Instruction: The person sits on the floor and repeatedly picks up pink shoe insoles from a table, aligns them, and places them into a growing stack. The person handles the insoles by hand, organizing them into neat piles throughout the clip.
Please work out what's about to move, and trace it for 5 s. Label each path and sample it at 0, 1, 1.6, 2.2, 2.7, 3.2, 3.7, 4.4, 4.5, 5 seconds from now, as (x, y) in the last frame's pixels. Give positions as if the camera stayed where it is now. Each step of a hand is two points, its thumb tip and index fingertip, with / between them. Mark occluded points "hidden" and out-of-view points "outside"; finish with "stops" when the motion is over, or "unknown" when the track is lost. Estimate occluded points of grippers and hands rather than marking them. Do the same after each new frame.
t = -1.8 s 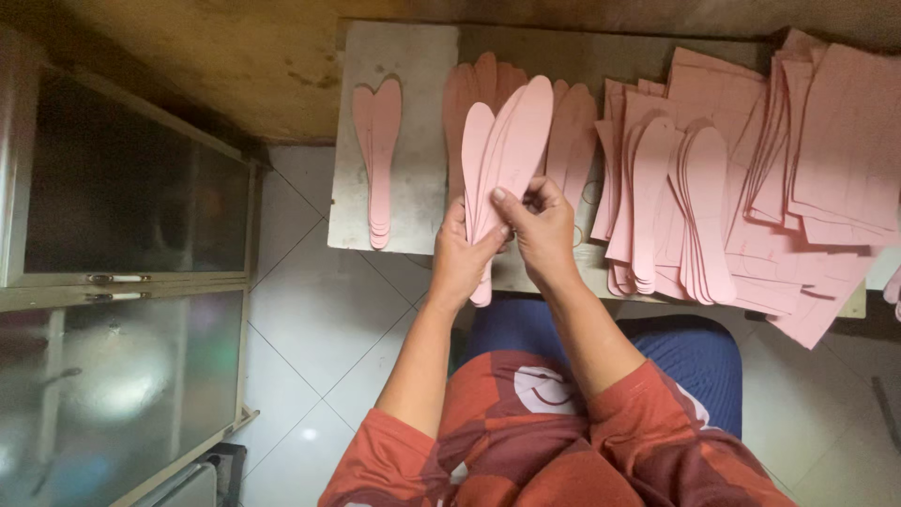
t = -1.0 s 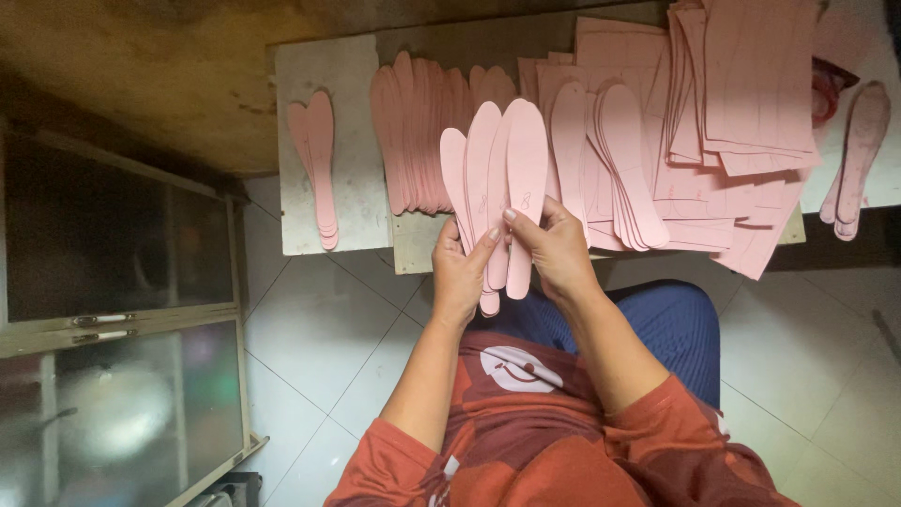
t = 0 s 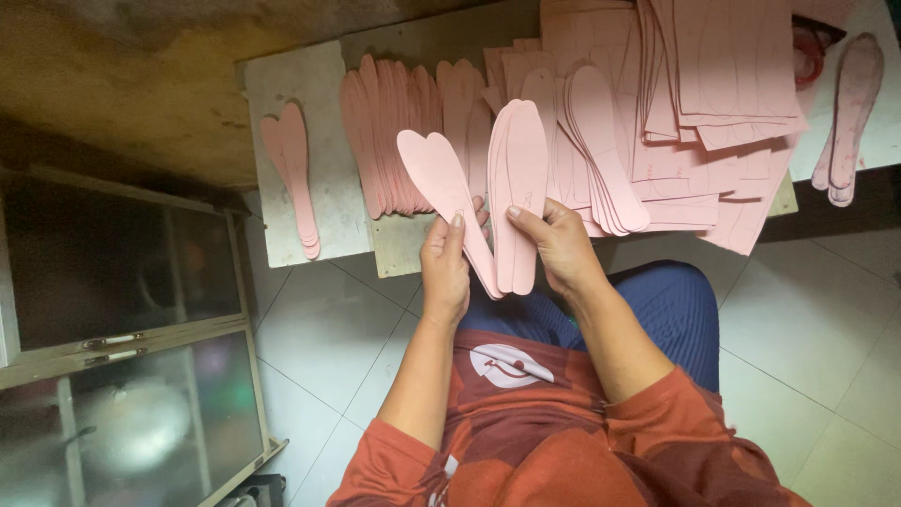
bunch of pink insoles: (481, 200) (468, 204) (461, 223) (462, 234) (452, 231) (474, 218) (483, 217) (481, 218) (477, 221) (411, 235)
left hand: (458, 222)/(469, 206) (454, 214)/(457, 203) (462, 221)/(458, 206) (457, 219)/(441, 211) (445, 223)/(433, 215) (465, 223)/(464, 208) (454, 226)/(462, 207) (441, 222)/(460, 211) (429, 227)/(450, 210) (413, 228)/(421, 216)
right hand: (512, 213)/(503, 207) (505, 216)/(500, 205) (497, 225)/(493, 202) (527, 206)/(510, 221) (474, 244)/(490, 209) (490, 226)/(488, 211) (498, 225)/(494, 208) (496, 229)/(498, 206) (493, 233)/(497, 209) (512, 201)/(502, 193)

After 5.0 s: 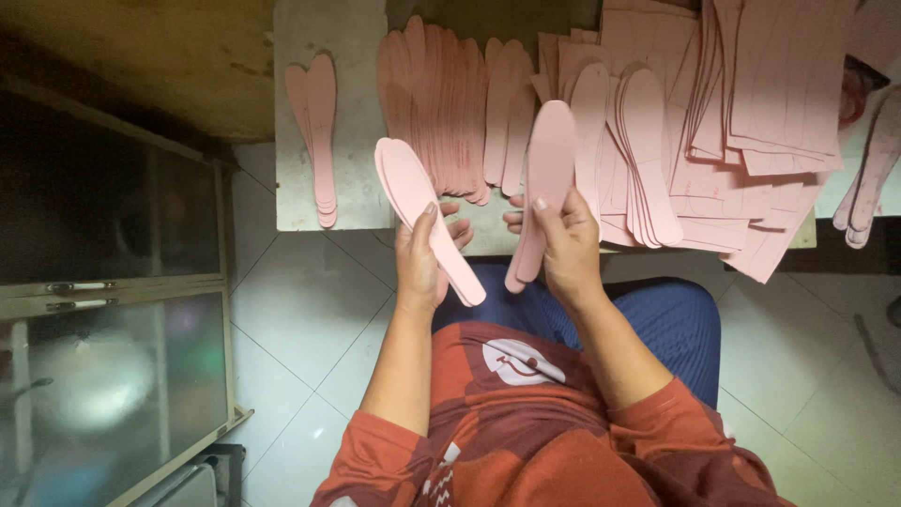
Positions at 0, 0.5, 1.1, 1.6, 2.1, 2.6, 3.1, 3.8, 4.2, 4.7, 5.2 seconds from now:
bunch of pink insoles: (428, 218) (440, 205) (403, 206) (406, 207) (403, 210) (438, 198) (469, 187) (491, 200) (497, 208) (435, 197) (443, 198)
few pink insoles: (508, 115) (508, 115) (507, 102) (509, 98) (504, 106) (508, 134) (568, 137) (616, 178) (599, 186) (733, 174) (653, 170)
left hand: (430, 211)/(437, 199) (453, 217)/(456, 213) (416, 220)/(418, 217) (418, 222)/(419, 218) (415, 222)/(413, 215) (454, 216)/(451, 208) (493, 213)/(485, 208) (512, 219)/(501, 210) (517, 223)/(516, 218) (457, 207)/(449, 205) (465, 202)/(458, 198)
right hand: (540, 199)/(530, 189) (457, 204)/(448, 196) (495, 149)/(513, 127) (504, 140)/(513, 141) (506, 156)/(531, 128) (527, 181)/(526, 180) (550, 190)/(543, 184) (567, 221)/(558, 205) (556, 226)/(553, 207) (678, 208)/(680, 193) (614, 214)/(610, 202)

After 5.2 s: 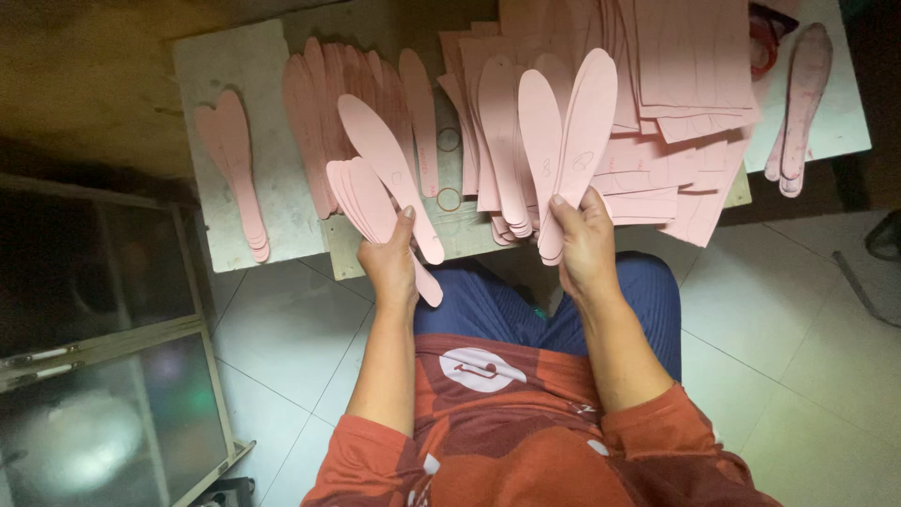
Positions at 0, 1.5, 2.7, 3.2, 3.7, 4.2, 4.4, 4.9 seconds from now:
bunch of pink insoles: (387, 208) (332, 245) (386, 232) (330, 231) (345, 233) (376, 232) (398, 229) (426, 233)
single pink insole: (420, 120) (420, 120) (432, 117) (358, 166) (384, 200) (422, 216) (419, 221) (422, 227)
left hand: (409, 209)/(403, 205) (345, 241)/(333, 227) (397, 227)/(391, 210) (341, 232)/(341, 210) (378, 234)/(375, 219) (358, 235)/(385, 205) (398, 228)/(414, 211) (406, 235)/(434, 218)
right hand: (556, 197)/(553, 185) (446, 144)/(458, 131) (422, 66)/(434, 31) (381, 254)/(363, 257) (418, 230)/(398, 199) (459, 218)/(451, 216) (456, 223)/(449, 218) (453, 235)/(457, 226)

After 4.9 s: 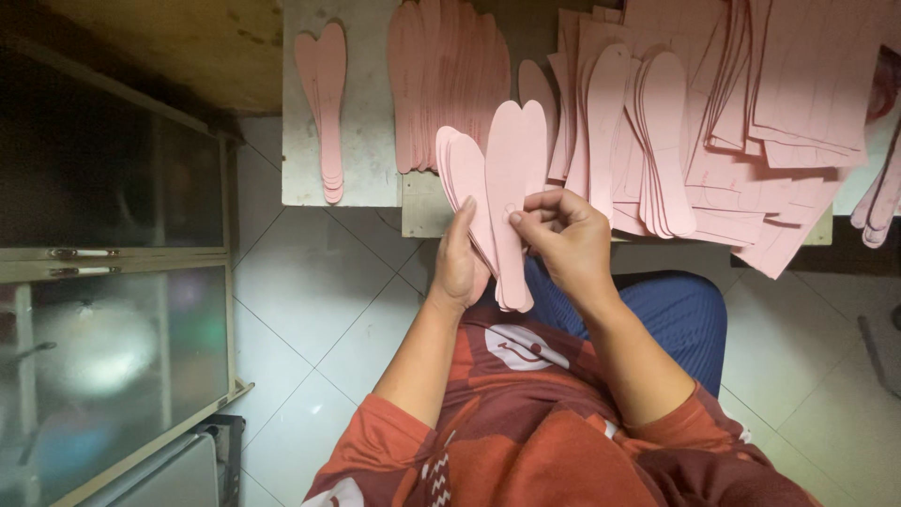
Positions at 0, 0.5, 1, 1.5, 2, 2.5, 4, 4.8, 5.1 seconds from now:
bunch of pink insoles: (490, 211) (488, 207) (517, 225) (510, 216) (515, 210) (519, 209) (487, 212) (502, 213) (437, 208)
left hand: (470, 209)/(500, 198) (495, 209)/(512, 196) (497, 214)/(519, 204) (498, 211)/(492, 196) (493, 211)/(488, 193) (511, 219)/(500, 196) (482, 205)/(484, 196) (485, 210)/(484, 197) (443, 198)/(448, 186)
right hand: (518, 219)/(522, 211) (596, 176)/(587, 165) (513, 228)/(528, 199) (528, 228)/(538, 198) (535, 223)/(548, 194) (534, 221)/(545, 190) (551, 202)/(540, 180) (527, 198)/(529, 183) (549, 122)/(560, 107)

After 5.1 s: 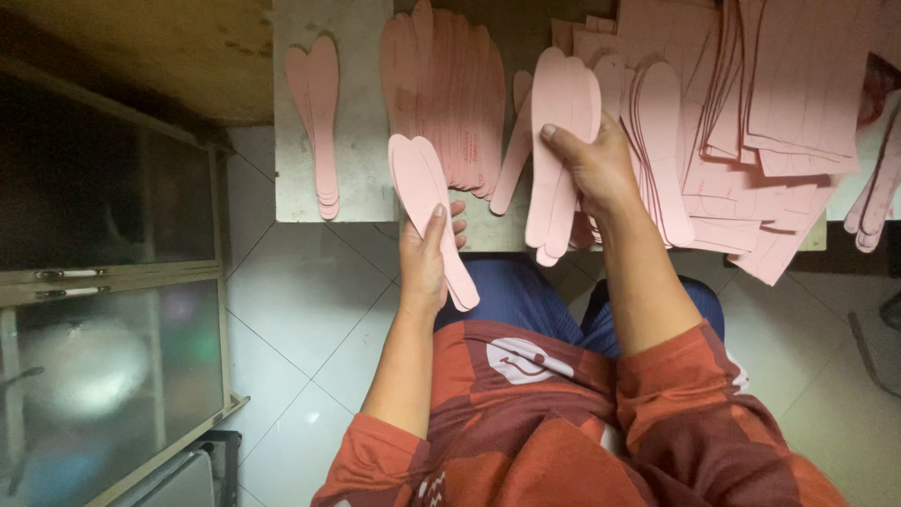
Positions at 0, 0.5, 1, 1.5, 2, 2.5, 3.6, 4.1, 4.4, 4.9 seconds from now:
bunch of pink insoles: (434, 218) (458, 208) (450, 208) (446, 210) (450, 217) (414, 224) (345, 237) (413, 158) (413, 121) (397, 144)
thick stack of pink insoles: (431, 93) (431, 93) (431, 93) (431, 93) (431, 93) (431, 93) (423, 82) (488, 62) (520, 87) (519, 116)
left hand: (439, 209)/(444, 196) (467, 219)/(449, 196) (454, 221)/(450, 201) (452, 217)/(446, 196) (415, 209)/(440, 198) (422, 220)/(425, 208) (353, 235)/(349, 221) (436, 147)/(419, 149) (438, 127)/(388, 111) (385, 120)/(338, 83)
right hand: (544, 132)/(555, 115) (460, 184)/(461, 169) (482, 187)/(480, 175) (476, 185)/(474, 175) (478, 196)/(467, 171) (421, 202)/(427, 188) (414, 143)/(465, 75) (484, 132)/(538, 67) (521, 178)/(571, 112) (524, 206)/(567, 138)

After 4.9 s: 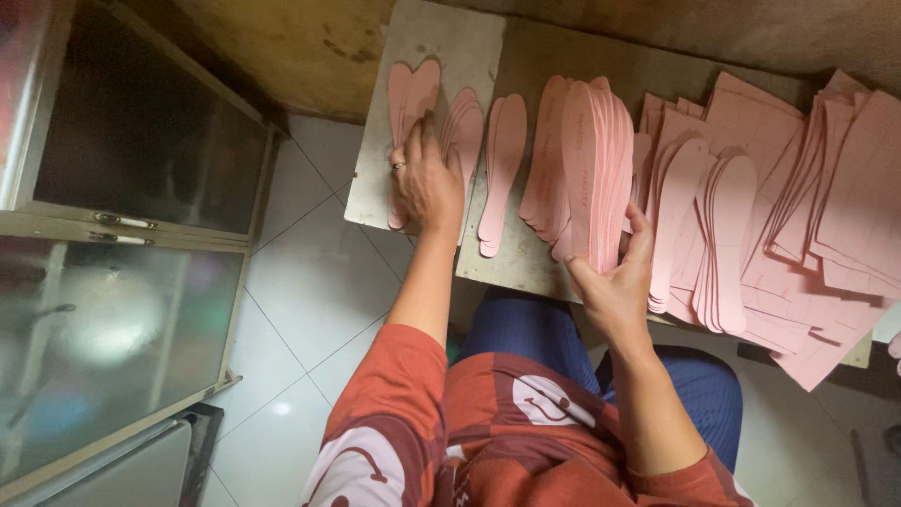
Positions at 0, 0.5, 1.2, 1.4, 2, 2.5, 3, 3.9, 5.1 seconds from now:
thick stack of pink insoles: (598, 176) (590, 190) (588, 193) (585, 193) (581, 191) (535, 192) (601, 261) (610, 298) (446, 244)
small pile of pink insoles: (408, 130) (402, 141) (376, 135) (395, 144) (388, 138) (392, 148) stops
left hand: (457, 146)/(425, 103) (408, 158)/(381, 147) (385, 151)/(383, 140) (392, 161)/(389, 152) (414, 171)/(372, 135) (529, 213)/(555, 216) (577, 271)/(587, 248) (573, 310)/(578, 270) (456, 267)/(458, 240)
right hand: (575, 258)/(631, 203) (576, 268)/(628, 213) (572, 268)/(626, 216) (572, 270)/(622, 218) (565, 274)/(609, 217) (532, 320)/(558, 241) (595, 283)/(601, 263) (612, 308)/(618, 286) (559, 249)/(553, 235)

